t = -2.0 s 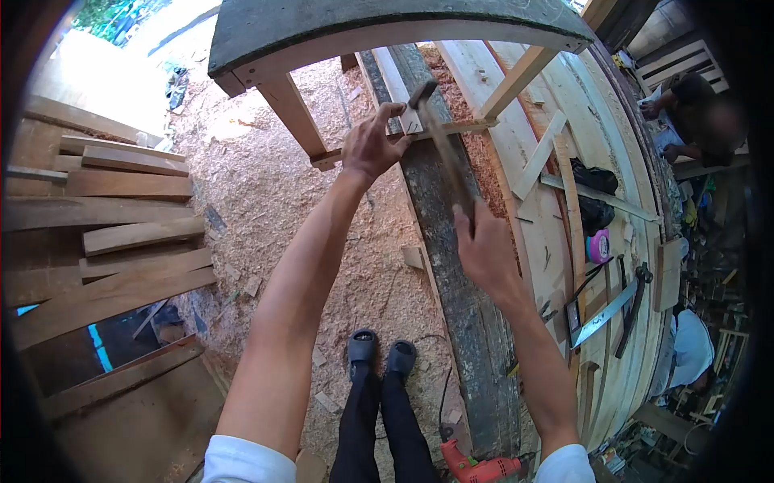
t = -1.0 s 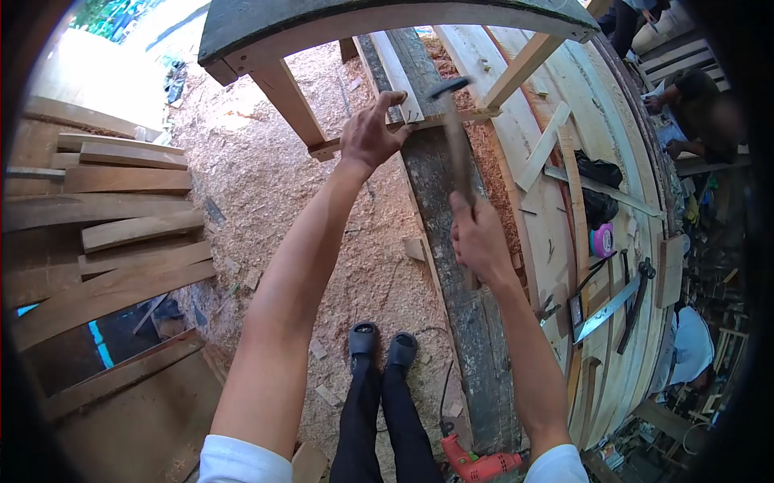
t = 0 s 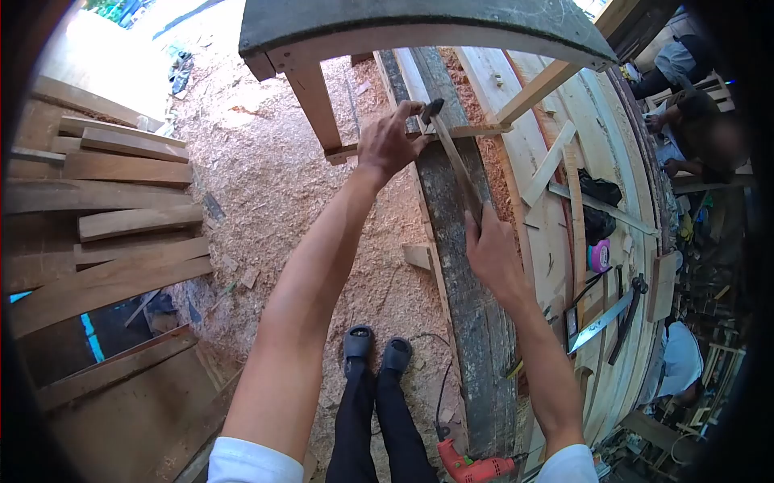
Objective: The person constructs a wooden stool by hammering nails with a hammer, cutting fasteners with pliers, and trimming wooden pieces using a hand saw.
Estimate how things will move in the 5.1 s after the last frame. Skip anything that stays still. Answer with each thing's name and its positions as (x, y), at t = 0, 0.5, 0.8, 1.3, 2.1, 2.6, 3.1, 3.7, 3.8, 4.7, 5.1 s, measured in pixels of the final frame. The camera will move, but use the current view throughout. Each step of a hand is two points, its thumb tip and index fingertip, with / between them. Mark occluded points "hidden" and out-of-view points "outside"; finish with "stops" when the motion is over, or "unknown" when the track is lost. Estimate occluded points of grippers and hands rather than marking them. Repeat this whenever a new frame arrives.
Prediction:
wooden-handled hammer: (461, 178) (486, 153) (480, 150) (462, 182) (488, 176) (481, 171) (469, 173) (484, 167) (483, 166) (483, 182) (470, 217)
right hand: (471, 213)/(482, 222) (472, 206)/(479, 214) (474, 205)/(481, 214) (466, 214)/(473, 220) (488, 198)/(488, 219) (482, 194)/(495, 215) (478, 199)/(486, 219) (486, 199)/(493, 219) (488, 191)/(492, 210) (488, 201)/(479, 213) (468, 229)/(477, 224)

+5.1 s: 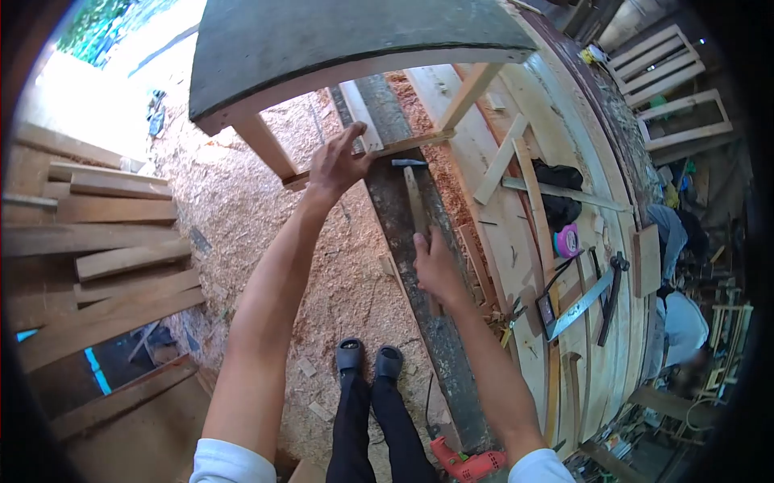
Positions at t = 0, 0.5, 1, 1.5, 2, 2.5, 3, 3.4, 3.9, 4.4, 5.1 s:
wooden-handled hammer: (421, 223) (409, 224) (403, 209) (402, 202) (408, 190) (405, 190) (424, 183) (412, 179) (398, 190) (416, 167) (404, 183)
right hand: (419, 235)/(431, 228) (404, 234)/(399, 235) (393, 220)/(390, 236) (395, 211)/(399, 227) (404, 207)/(412, 212) (406, 208)/(419, 209) (416, 213)/(428, 213) (405, 213)/(416, 212) (399, 217)/(413, 217) (399, 210)/(410, 212) (407, 211)/(416, 212)

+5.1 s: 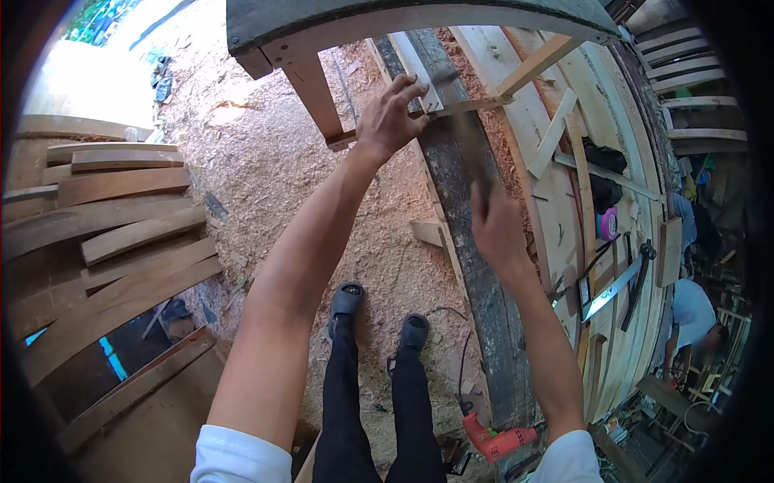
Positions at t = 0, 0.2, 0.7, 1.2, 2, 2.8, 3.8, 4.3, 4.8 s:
wooden-handled hammer: (472, 151) (475, 145) (485, 155) (467, 166) (485, 228) (487, 235) stops
pliers with yellow-green handles: (556, 293) (556, 293) (556, 293) (556, 293) (556, 293) (606, 286) (438, 149) (439, 149) (453, 177)
left hand: (431, 118)/(422, 94) (432, 118)/(423, 94) (429, 118)/(425, 91) (428, 117)/(425, 88) (452, 180)/(461, 137) (600, 294)/(594, 280) (417, 119)/(425, 95) (414, 115)/(425, 102) (409, 119)/(421, 104)
right hand: (483, 185)/(489, 185) (476, 190)/(485, 195) (487, 180)/(493, 182) (464, 178)/(463, 189) (498, 260)/(508, 253) (604, 303)/(599, 297) (442, 152)/(427, 151) (429, 152)/(430, 165) (463, 183)/(436, 185)

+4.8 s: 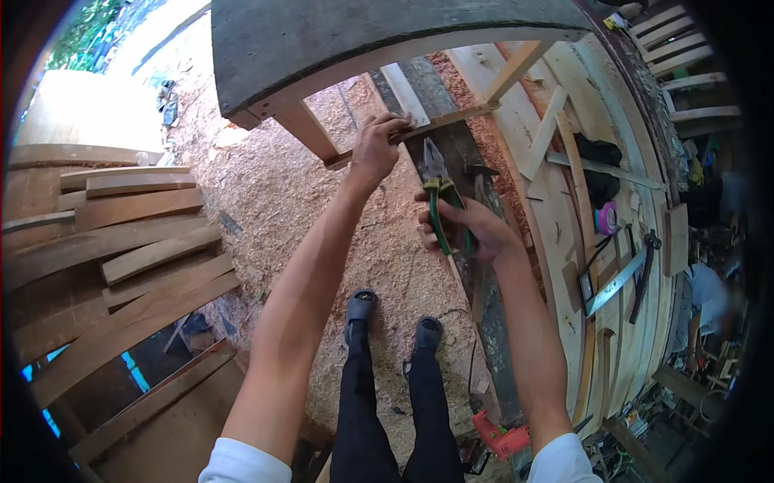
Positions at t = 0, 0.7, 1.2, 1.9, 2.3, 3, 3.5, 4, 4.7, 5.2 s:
wooden-handled hammer: (480, 248) (480, 248) (487, 244) (464, 173) (465, 166) (463, 165) (458, 171) (451, 169) (459, 155) (455, 167)
pliers with yellow-green handles: (440, 190) (568, 248) stops
left hand: (398, 136)/(408, 121) (568, 268)/(566, 254) (496, 225)/(477, 205) (420, 132)/(406, 131) (421, 133)/(405, 130) (419, 132)/(402, 129) stops
right hand: (446, 196)/(424, 198) (561, 269)/(586, 249) (481, 272)/(498, 252) (469, 214)/(475, 211) (471, 208)/(480, 205) (470, 207)/(479, 209) (473, 200)/(479, 200) (463, 205)/(471, 204) (471, 189)/(482, 190) (464, 190)/(472, 189)

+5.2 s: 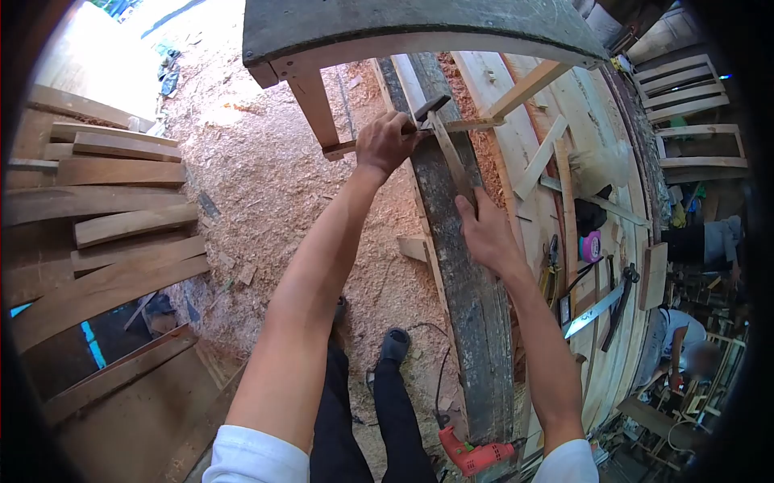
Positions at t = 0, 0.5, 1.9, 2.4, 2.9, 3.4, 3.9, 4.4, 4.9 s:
wooden-handled hammer: (457, 173) (443, 177) (485, 269) stops
pliers with yellow-green handles: (550, 266) (550, 266) (550, 269) (539, 246) (464, 151) (444, 146) (452, 149) (458, 142) (493, 181)
left hand: (419, 134)/(408, 129) (419, 133)/(408, 132) (553, 278)/(551, 262) (462, 172)/(460, 147) (419, 136)/(417, 110) (420, 136)/(416, 111) (421, 133)/(415, 111) (419, 134)/(414, 109) (416, 136)/(412, 111)
right hand: (464, 196)/(469, 198) (444, 214)/(457, 208) (548, 294)/(567, 286) (536, 263)/(531, 263) (482, 177)/(493, 152) (466, 160)/(478, 149) (471, 170)/(479, 155) (484, 170)/(493, 141) (511, 200)/(517, 181)

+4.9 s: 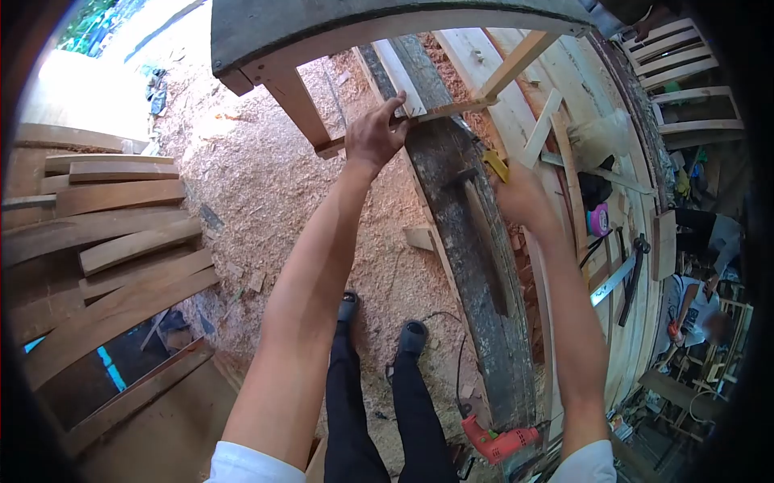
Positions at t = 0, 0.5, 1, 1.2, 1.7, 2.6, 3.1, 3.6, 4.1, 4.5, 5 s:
wooden-handled hammer: (485, 238) (485, 238) (485, 238) (485, 238) (485, 238) (485, 238) (485, 238) (504, 242) (509, 209) (471, 132) (458, 136)
pliers with yellow-green handles: (492, 162) (426, 158) (423, 143) (419, 145) (424, 148) (425, 149) (522, 198) (567, 211) (570, 216) stops
left hand: (408, 125)/(401, 99) (396, 120)/(402, 97) (408, 126)/(402, 95) (423, 133)/(396, 98) (385, 134)/(396, 96) (395, 123)/(406, 93) (409, 131)/(412, 92) (471, 175)/(461, 164) (423, 127)/(407, 114) (416, 119)/(404, 116) (413, 121)/(402, 117)
right hand: (512, 180)/(517, 160) (437, 158)/(420, 170) (421, 145)/(419, 161) (412, 148)/(419, 166) (423, 152)/(424, 165) (427, 157)/(413, 160) (511, 217)/(511, 211) (562, 233)/(578, 214) (507, 228)/(509, 217) (470, 158)/(476, 164) (461, 161)/(472, 168)

